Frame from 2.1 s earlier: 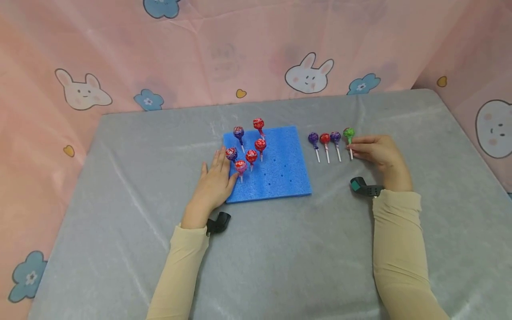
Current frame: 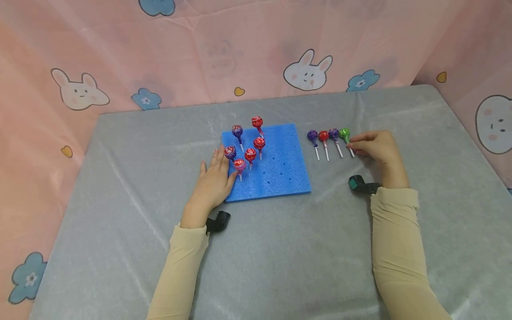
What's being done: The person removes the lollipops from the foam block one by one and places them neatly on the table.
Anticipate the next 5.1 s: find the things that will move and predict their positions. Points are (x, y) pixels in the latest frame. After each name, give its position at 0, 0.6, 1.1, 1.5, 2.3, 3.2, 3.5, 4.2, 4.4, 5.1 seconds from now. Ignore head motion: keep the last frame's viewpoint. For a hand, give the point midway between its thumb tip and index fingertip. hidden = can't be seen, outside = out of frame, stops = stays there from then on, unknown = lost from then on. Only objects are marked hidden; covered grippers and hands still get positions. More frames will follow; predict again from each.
right hand: (354, 143) (352, 133) (326, 129) (294, 140) (272, 143) (267, 152) (267, 153) (269, 150) (270, 148) (274, 144)

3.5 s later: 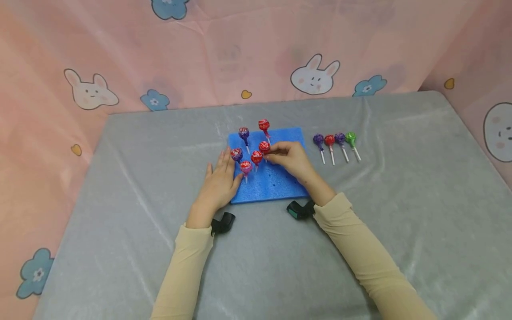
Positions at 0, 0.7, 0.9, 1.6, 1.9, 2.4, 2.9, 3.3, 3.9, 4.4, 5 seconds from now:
red lollipop: (265, 151) (268, 147) (269, 146) (274, 143) (286, 136) (314, 126) (342, 120) (360, 120) (367, 130) (363, 138) (364, 140)
right hand: (273, 156) (275, 152) (276, 151) (281, 147) (292, 141) (318, 132) (346, 125) (362, 125) (371, 133) (369, 138) (371, 141)

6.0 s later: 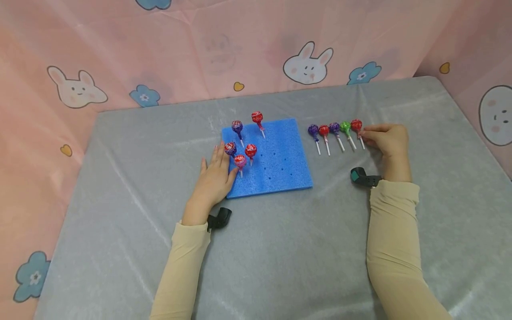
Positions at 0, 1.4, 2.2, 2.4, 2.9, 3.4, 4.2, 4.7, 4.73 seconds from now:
red lollipop: (251, 154) (251, 154) (251, 154) (251, 154) (251, 154) (249, 156) (253, 153) (263, 143) (265, 142)
right hand: (368, 131) (339, 121) (292, 136) (282, 143) (263, 155) (258, 162) (259, 158) (270, 148) (271, 147)

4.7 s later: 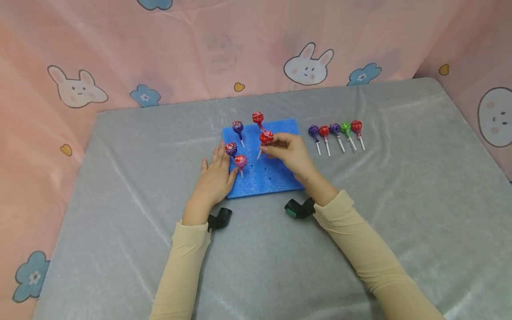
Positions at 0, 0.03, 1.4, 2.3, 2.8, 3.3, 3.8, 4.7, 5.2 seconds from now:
red lollipop: (264, 143) (266, 142) (326, 162) (327, 165) stops
right hand: (271, 148) (272, 147) (333, 165) (337, 166) (338, 162) (338, 160) (340, 156) (326, 147) (262, 164)

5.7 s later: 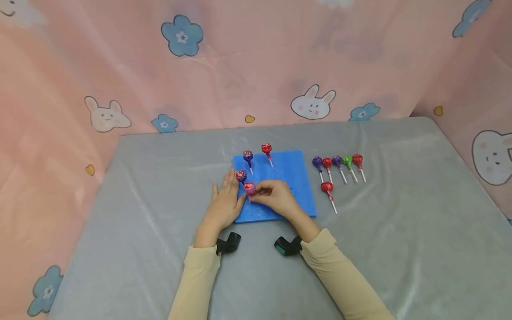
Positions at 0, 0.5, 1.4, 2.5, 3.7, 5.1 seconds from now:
pink lollipop: (250, 192) (250, 190) (286, 178) (345, 190) stops
right hand: (257, 196) (258, 195) (293, 185) (351, 195) (350, 196) (329, 177)

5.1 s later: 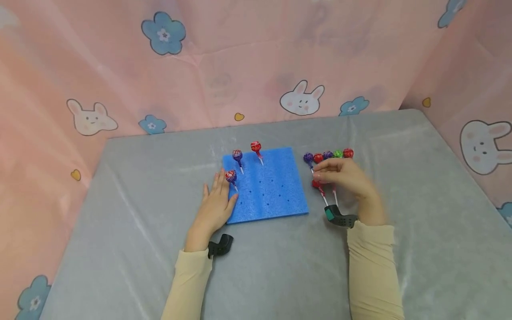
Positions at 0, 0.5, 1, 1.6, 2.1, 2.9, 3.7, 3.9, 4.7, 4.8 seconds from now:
red lollipop: (258, 152) (258, 152) (258, 152) (258, 152) (262, 145) (326, 162) (346, 182) (344, 184) stops
right hand: (319, 173) (281, 163) (269, 155) (267, 157) (270, 151) (330, 171) (352, 188) (350, 190) stops

